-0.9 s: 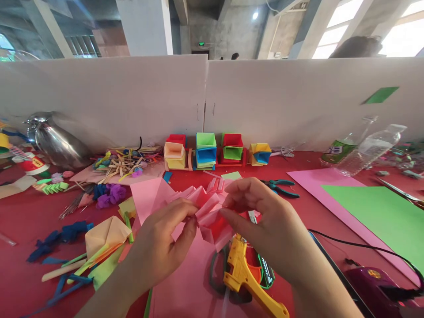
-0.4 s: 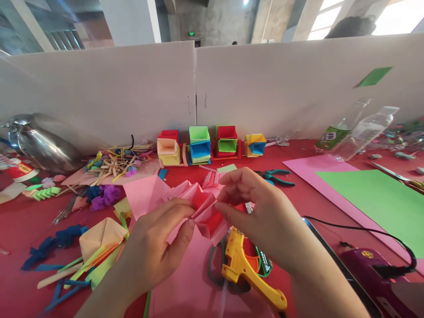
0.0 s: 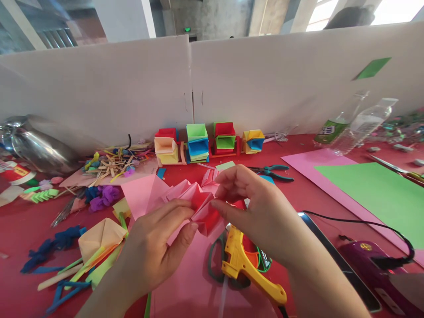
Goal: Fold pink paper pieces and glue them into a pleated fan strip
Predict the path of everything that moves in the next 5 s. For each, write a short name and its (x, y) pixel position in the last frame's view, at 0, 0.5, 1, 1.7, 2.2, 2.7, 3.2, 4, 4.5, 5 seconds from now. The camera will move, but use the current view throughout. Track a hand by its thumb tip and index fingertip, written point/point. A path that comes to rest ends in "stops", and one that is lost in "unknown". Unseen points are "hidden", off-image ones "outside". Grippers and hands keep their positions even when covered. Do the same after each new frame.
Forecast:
pleated pink paper strip: (198, 204) (198, 205) (197, 206) (187, 206) (187, 204) (184, 204) (183, 203) (186, 202) (207, 192) (235, 172)
left hand: (191, 223)/(199, 216) (192, 225)/(201, 221) (192, 226)/(200, 224) (192, 222)/(196, 224) (195, 221)/(196, 233) (190, 226)/(190, 232) (193, 230)/(193, 236) (197, 222)/(196, 231) (154, 176)/(164, 175) (178, 192)/(200, 201)
right hand: (219, 201)/(218, 187) (217, 201)/(206, 197) (216, 203)/(207, 212) (213, 213)/(211, 224) (206, 224)/(207, 231) (198, 227)/(201, 231) (202, 229)/(201, 232) (207, 218)/(205, 224) (226, 186)/(225, 192) (270, 162)/(231, 151)

